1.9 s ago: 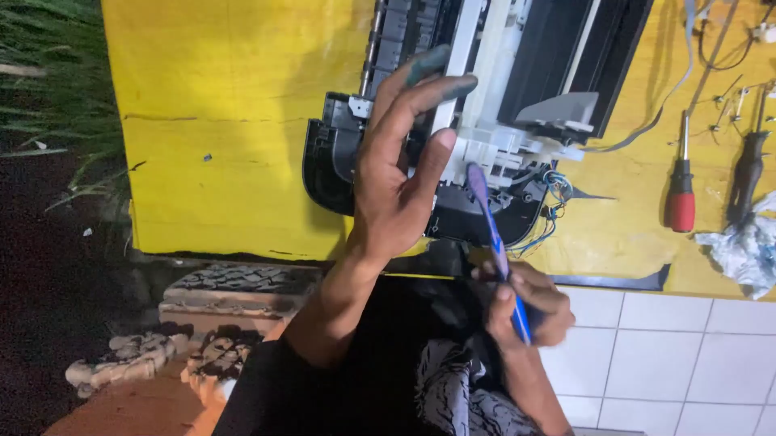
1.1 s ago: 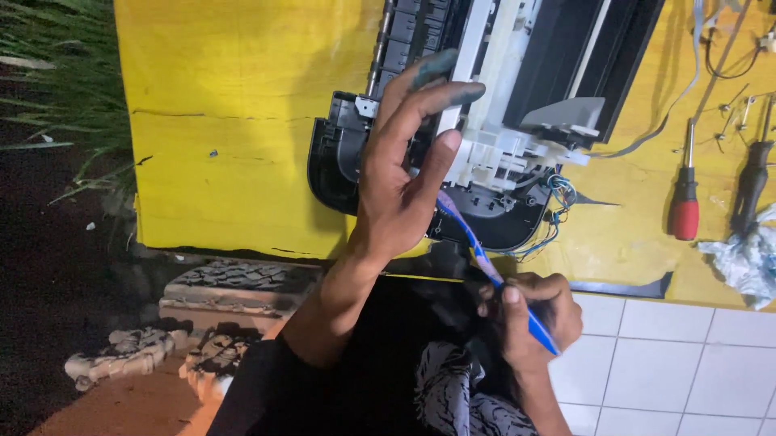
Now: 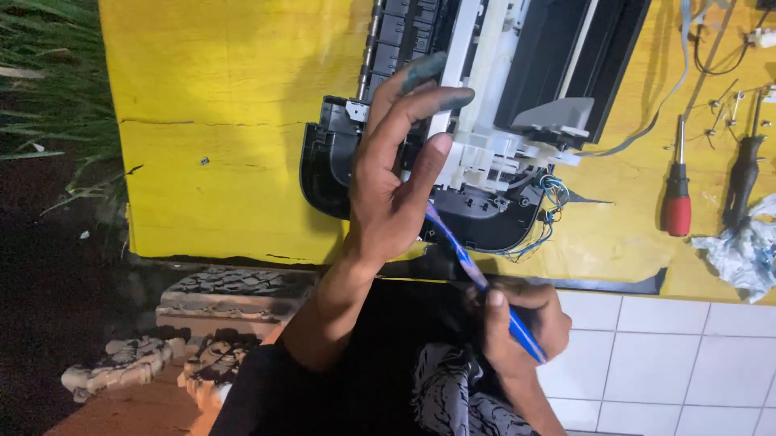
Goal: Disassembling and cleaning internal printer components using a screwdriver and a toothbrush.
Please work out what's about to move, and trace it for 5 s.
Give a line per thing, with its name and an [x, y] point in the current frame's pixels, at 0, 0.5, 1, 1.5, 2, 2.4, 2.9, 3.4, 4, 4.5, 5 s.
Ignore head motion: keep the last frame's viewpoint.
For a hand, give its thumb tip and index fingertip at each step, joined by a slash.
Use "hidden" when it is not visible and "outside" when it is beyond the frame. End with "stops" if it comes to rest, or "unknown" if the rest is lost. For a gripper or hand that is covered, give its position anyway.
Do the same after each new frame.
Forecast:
blue toothbrush: [479, 280] [513, 269] [498, 263] [515, 274] [503, 255] [505, 251] [510, 267] [525, 267] [626, 94] [650, 81] [568, 234]
opened black printer chassis: [483, 99] [480, 99] [475, 101] [474, 106] [473, 104] [472, 103] [474, 102] [472, 98] [473, 93] [472, 93] [463, 96]
left hand: [444, 138]/[464, 95] [444, 139]/[459, 96] [446, 167]/[424, 111] [443, 158]/[432, 116] [437, 159]/[425, 114] [439, 156]/[424, 111] [439, 158]/[424, 112] [439, 157]/[425, 114] [439, 158]/[428, 114] [438, 157]/[427, 112] [431, 158]/[421, 110]
right hand: [498, 290]/[504, 300] [531, 284]/[538, 291] [515, 268]/[523, 280] [538, 282]/[548, 289] [511, 264]/[521, 267] [509, 255]/[521, 267] [511, 275]/[523, 285] [532, 283]/[536, 290] [612, 62]/[638, 102] [652, 53]/[678, 63] [599, 269]/[601, 284]

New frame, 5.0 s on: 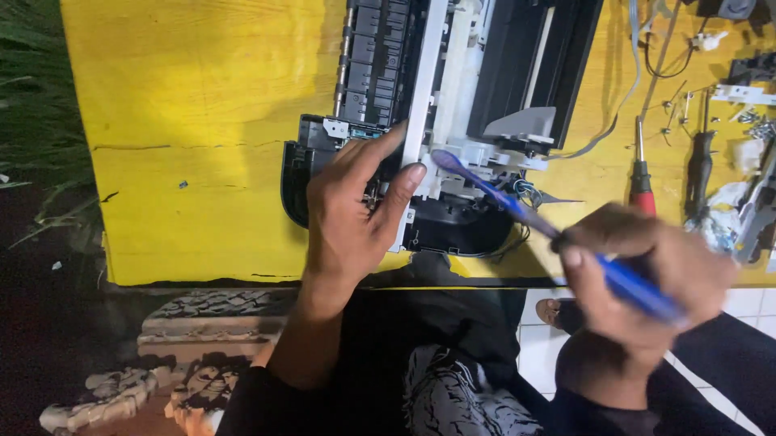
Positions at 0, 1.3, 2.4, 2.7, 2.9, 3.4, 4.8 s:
blue toothbrush: [552, 234] [515, 269] [531, 280] [527, 290] [522, 290] [537, 314] [524, 296]
opened black printer chassis: [444, 109] [455, 112] [455, 98] [462, 87] [466, 84] [458, 87] [459, 91]
left hand: [417, 170]/[404, 124] [429, 168]/[440, 151] [431, 171]/[438, 152] [443, 191]/[439, 151] [447, 199]/[442, 153] [431, 196]/[444, 153] [443, 197]/[446, 151]
right hand: [582, 265]/[585, 280] [535, 301]/[521, 278] [551, 317]/[550, 293] [544, 322]/[538, 302] [541, 321]/[528, 308] [564, 341]/[543, 320] [540, 327]/[537, 296]

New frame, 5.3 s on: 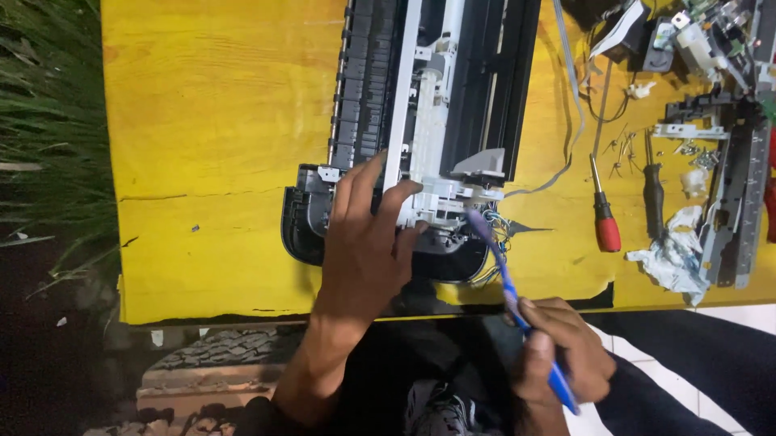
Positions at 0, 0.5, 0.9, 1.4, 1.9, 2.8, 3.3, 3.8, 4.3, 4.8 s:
blue toothbrush: [513, 303] [499, 292] [507, 316] [510, 314] [513, 313] [490, 309] [526, 295] [528, 283] [509, 279] [515, 289]
right hand: [538, 331]/[527, 305] [512, 324]/[509, 297] [529, 332]/[513, 314] [539, 336]/[520, 318] [539, 338]/[525, 318] [517, 326]/[505, 315] [544, 315]/[538, 296] [551, 299]/[542, 281] [528, 295]/[518, 283] [541, 301]/[527, 295]

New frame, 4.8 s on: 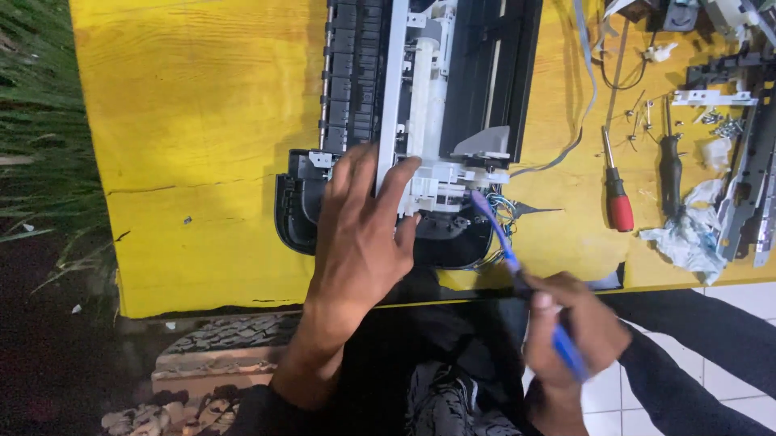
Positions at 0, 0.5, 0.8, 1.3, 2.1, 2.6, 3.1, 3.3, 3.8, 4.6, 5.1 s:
blue toothbrush: [519, 277] [527, 295] [565, 301] [585, 199] [568, 174] stops
opened black printer chassis: [418, 114] [416, 120] [419, 119] [422, 129] [433, 125] [423, 118] [423, 120] [423, 118] [424, 123] [423, 114] [423, 116]
left hand: [413, 217]/[413, 160] [414, 216]/[412, 160] [425, 217]/[410, 153] [419, 197]/[433, 163] [433, 232]/[453, 139] [422, 227]/[413, 190] [415, 215]/[395, 207] [417, 211]/[399, 214] [413, 206]/[406, 207] [416, 216]/[409, 173] [420, 215]/[400, 192]
right hand: [547, 291]/[533, 284] [549, 304]/[538, 293] [594, 319]/[580, 304] [558, 231]/[575, 205] [499, 235]/[504, 228] [475, 195]/[483, 201] [481, 196]/[481, 195] [479, 196]/[483, 194] [478, 194]/[481, 198] [444, 210]/[501, 180] [469, 216]/[518, 203]

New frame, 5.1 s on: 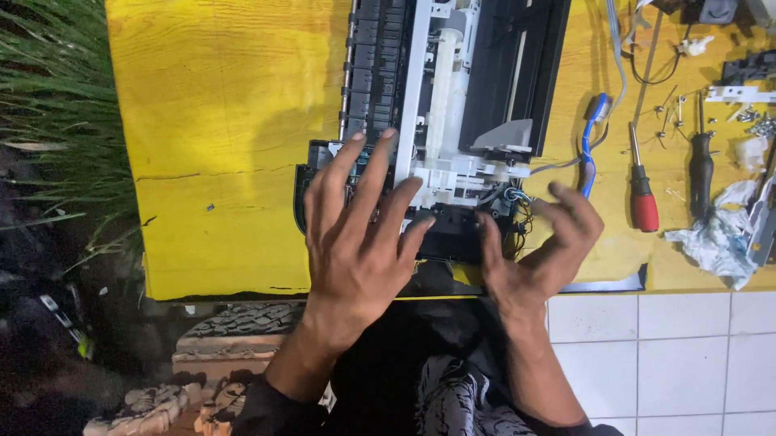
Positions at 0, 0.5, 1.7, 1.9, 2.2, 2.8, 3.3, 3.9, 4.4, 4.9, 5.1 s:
opened black printer chassis: [441, 107] [438, 110] [438, 109] [437, 109] [438, 111] [439, 113] [439, 109] [420, 109] [408, 110] stops
left hand: [434, 206]/[416, 183] [409, 209]/[419, 191] [411, 218]/[421, 187] [412, 214]/[420, 189] [410, 214]/[421, 187] [411, 217]/[420, 199] [412, 215]/[401, 165] [382, 218]/[363, 165] [369, 217]/[348, 162] [368, 217]/[354, 178] [369, 219]/[356, 181]
right hand: [485, 210]/[536, 197] [479, 207]/[479, 200] [470, 198]/[486, 200] [459, 203]/[484, 201] [469, 200]/[485, 198] [481, 200]/[483, 204] [478, 204]/[482, 201] [458, 224]/[459, 213] [449, 230]/[447, 218] [450, 227]/[477, 208] [439, 229]/[482, 188]

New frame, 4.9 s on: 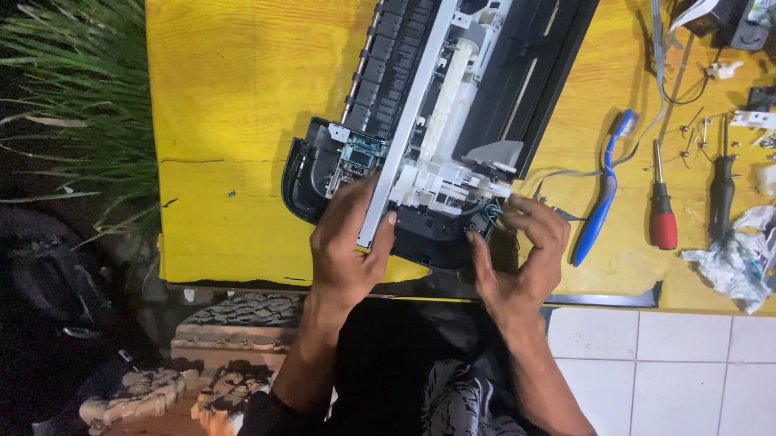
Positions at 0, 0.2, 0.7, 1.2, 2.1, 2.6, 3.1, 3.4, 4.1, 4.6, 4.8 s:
blue toothbrush: [609, 185] [609, 185] [609, 185] [609, 185] [601, 152] [653, 97] [650, 1] [645, 156] [504, 262] [600, 205] [626, 182]
opened black printer chassis: [443, 109] [445, 109] [444, 109] [439, 116] [423, 122] [437, 119] [418, 106] [417, 104] [430, 102] [413, 98] [406, 103]
left hand: [394, 212]/[385, 173] [395, 215]/[386, 177] [394, 222]/[384, 182] [397, 235]/[381, 191] [421, 253]/[382, 209] [387, 45]/[396, 7] outside outside outside outside outside
right hand: [473, 229]/[503, 212] [461, 230]/[511, 192] [468, 227]/[505, 195] [473, 226]/[508, 196] [588, 162]/[622, 141] [651, 99]/[676, 95] [628, 18]/[659, 39] [584, 183]/[603, 189] [517, 259]/[502, 238] [599, 193]/[614, 158] [610, 184]/[631, 149]

